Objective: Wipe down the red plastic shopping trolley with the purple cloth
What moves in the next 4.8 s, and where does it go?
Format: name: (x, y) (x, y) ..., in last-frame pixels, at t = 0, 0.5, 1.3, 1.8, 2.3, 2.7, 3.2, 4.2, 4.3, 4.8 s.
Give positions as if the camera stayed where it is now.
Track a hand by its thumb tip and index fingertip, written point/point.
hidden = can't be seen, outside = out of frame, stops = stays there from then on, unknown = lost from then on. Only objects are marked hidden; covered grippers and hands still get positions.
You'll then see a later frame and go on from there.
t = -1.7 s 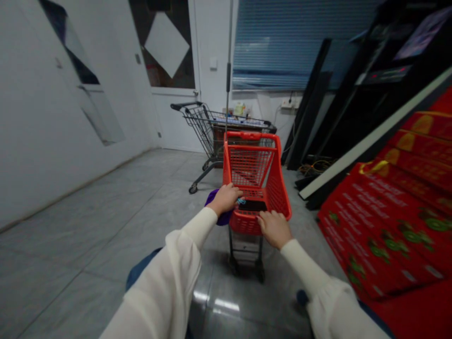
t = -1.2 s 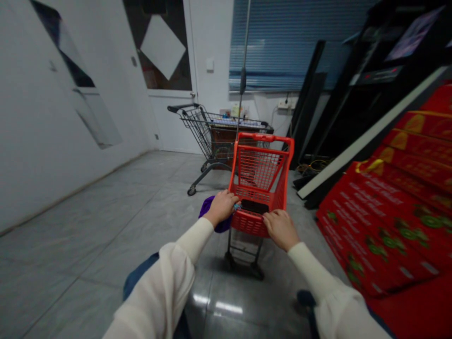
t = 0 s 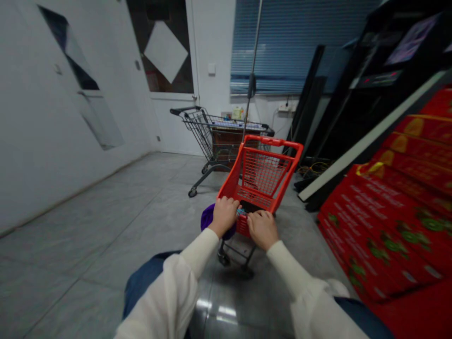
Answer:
red plastic shopping trolley: (257, 193) (255, 192) (254, 192) (256, 191) (266, 195) (266, 197) (270, 198) (266, 199) stops
purple cloth: (214, 221) (220, 224) (211, 221) (216, 228) (207, 226) (204, 224) (202, 221) (211, 211) stops
left hand: (238, 206)/(235, 206) (243, 206)/(240, 207) (230, 204)/(227, 205) (233, 206)/(230, 207) (224, 207)/(225, 206) (219, 200)/(219, 201) (223, 200)/(221, 201) (224, 191)/(221, 192) (220, 191)/(217, 192) (225, 191)/(222, 193)
right hand: (249, 216)/(248, 218) (254, 214)/(253, 218) (254, 201)/(253, 201) (250, 202)/(250, 202) (242, 206)/(243, 203) (251, 200)/(251, 201) (251, 200)/(251, 205) (256, 197)/(259, 200) stops

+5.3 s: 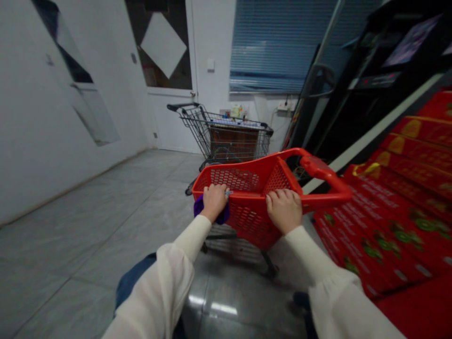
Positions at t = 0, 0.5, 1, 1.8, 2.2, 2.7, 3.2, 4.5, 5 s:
red plastic shopping trolley: (257, 201) (254, 199) (252, 198) (242, 197) (244, 198) (243, 198) (240, 196) (234, 194) (232, 192)
purple cloth: (213, 210) (211, 208) (217, 212) (216, 213) (215, 210) (224, 212) (231, 211) (221, 205) (233, 206)
left hand: (228, 190)/(225, 192) (228, 190)/(224, 192) (231, 191)/(228, 193) (234, 189)/(232, 191) (231, 192)/(229, 192) (236, 193)/(234, 192) (243, 191)/(240, 192) (233, 184)/(231, 187) (238, 183)/(236, 186)
right hand: (265, 196)/(267, 198) (264, 197)/(264, 199) (275, 194)/(276, 194) (264, 191)/(265, 196) (267, 192)/(267, 194) (263, 196)/(260, 189) (262, 194)/(260, 189) (267, 190)/(270, 188) (274, 187)/(273, 182)

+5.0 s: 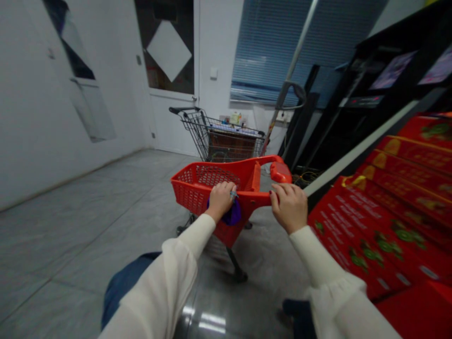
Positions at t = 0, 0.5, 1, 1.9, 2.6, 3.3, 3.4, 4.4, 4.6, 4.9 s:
red plastic shopping trolley: (228, 196) (227, 196) (226, 194) (224, 191) (227, 191) (232, 191) (234, 190) (239, 192) stops
purple cloth: (228, 210) (237, 214) (228, 212) (231, 213) (225, 208) (215, 202) (219, 206) (193, 210) (200, 207) (197, 203)
left hand: (234, 188)/(233, 190) (247, 190)/(245, 191) (240, 186)/(239, 189) (245, 186)/(242, 188) (237, 181)/(236, 185) (224, 175)/(224, 181) (235, 180)/(234, 186) (229, 180)/(227, 182) (237, 184)/(233, 184) (227, 177)/(223, 180)
right hand: (268, 193)/(268, 189) (274, 192)/(271, 195) (270, 193)/(263, 190) (261, 192)/(256, 181) (262, 185)/(256, 177) (261, 183)/(259, 173) (263, 183)/(261, 173) (259, 179)/(257, 172) (257, 180)/(255, 172) (254, 180)/(250, 174)

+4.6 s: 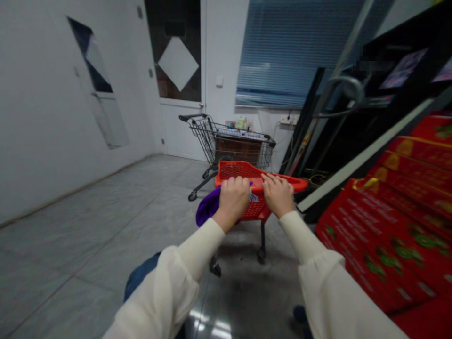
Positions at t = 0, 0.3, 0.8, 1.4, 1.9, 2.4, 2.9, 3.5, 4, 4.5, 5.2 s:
purple cloth: (211, 207) (208, 204) (209, 202) (212, 200) (213, 201) (212, 199) (218, 199) (223, 201) (224, 201) (227, 202) (229, 203)
left hand: (246, 186)/(242, 186) (236, 180)/(232, 182) (238, 179)/(234, 181) (244, 179)/(240, 181) (240, 177)/(236, 179) (237, 175)/(233, 178) (241, 175)/(238, 177) (252, 180)/(249, 182) (250, 180)/(246, 180) (256, 182)/(252, 183) (251, 184)/(248, 183)
right hand: (265, 182)/(262, 175) (262, 182)/(258, 176) (260, 182)/(257, 176) (257, 182)/(255, 175) (255, 185)/(253, 176) (276, 188)/(271, 181) (269, 189)/(264, 186) (272, 190)/(266, 185) (266, 190)/(260, 186) (274, 190)/(265, 187) (266, 195)/(260, 187)

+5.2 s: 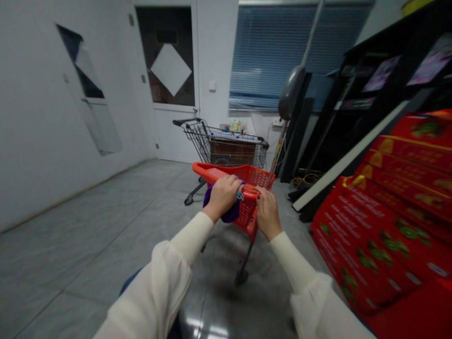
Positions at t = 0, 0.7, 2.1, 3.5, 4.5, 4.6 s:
red plastic shopping trolley: (241, 196) (245, 199) (247, 204) stops
purple cloth: (223, 205) (223, 215) (197, 204) (206, 188) (209, 188) (207, 178)
left hand: (244, 186)/(242, 184) (238, 190)/(237, 190) (219, 190)/(218, 184) (224, 176)/(228, 166) (218, 182)/(228, 176) (217, 176)/(227, 167)
right hand: (259, 196)/(253, 188) (253, 199)/(252, 188) (237, 195)/(235, 198) (224, 142)/(224, 131) (227, 184)/(222, 171) unknown

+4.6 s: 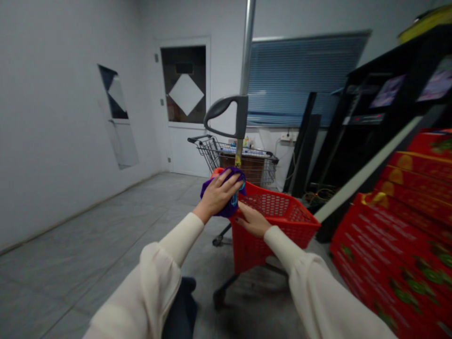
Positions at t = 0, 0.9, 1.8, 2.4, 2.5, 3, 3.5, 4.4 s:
red plastic shopping trolley: (261, 221) (260, 224) (254, 225) (251, 222) (250, 221) (249, 222) (250, 219) (246, 220)
purple cloth: (224, 194) (217, 202) (203, 211) (210, 215) (210, 221) (213, 227) (218, 221) (220, 228)
left hand: (233, 192)/(243, 184) (228, 201)/(236, 192) (216, 215)/(222, 211) (224, 221)/(224, 210) (222, 223)/(224, 214) (221, 228)/(229, 221) (225, 223)/(231, 214) (226, 225)/(229, 220)

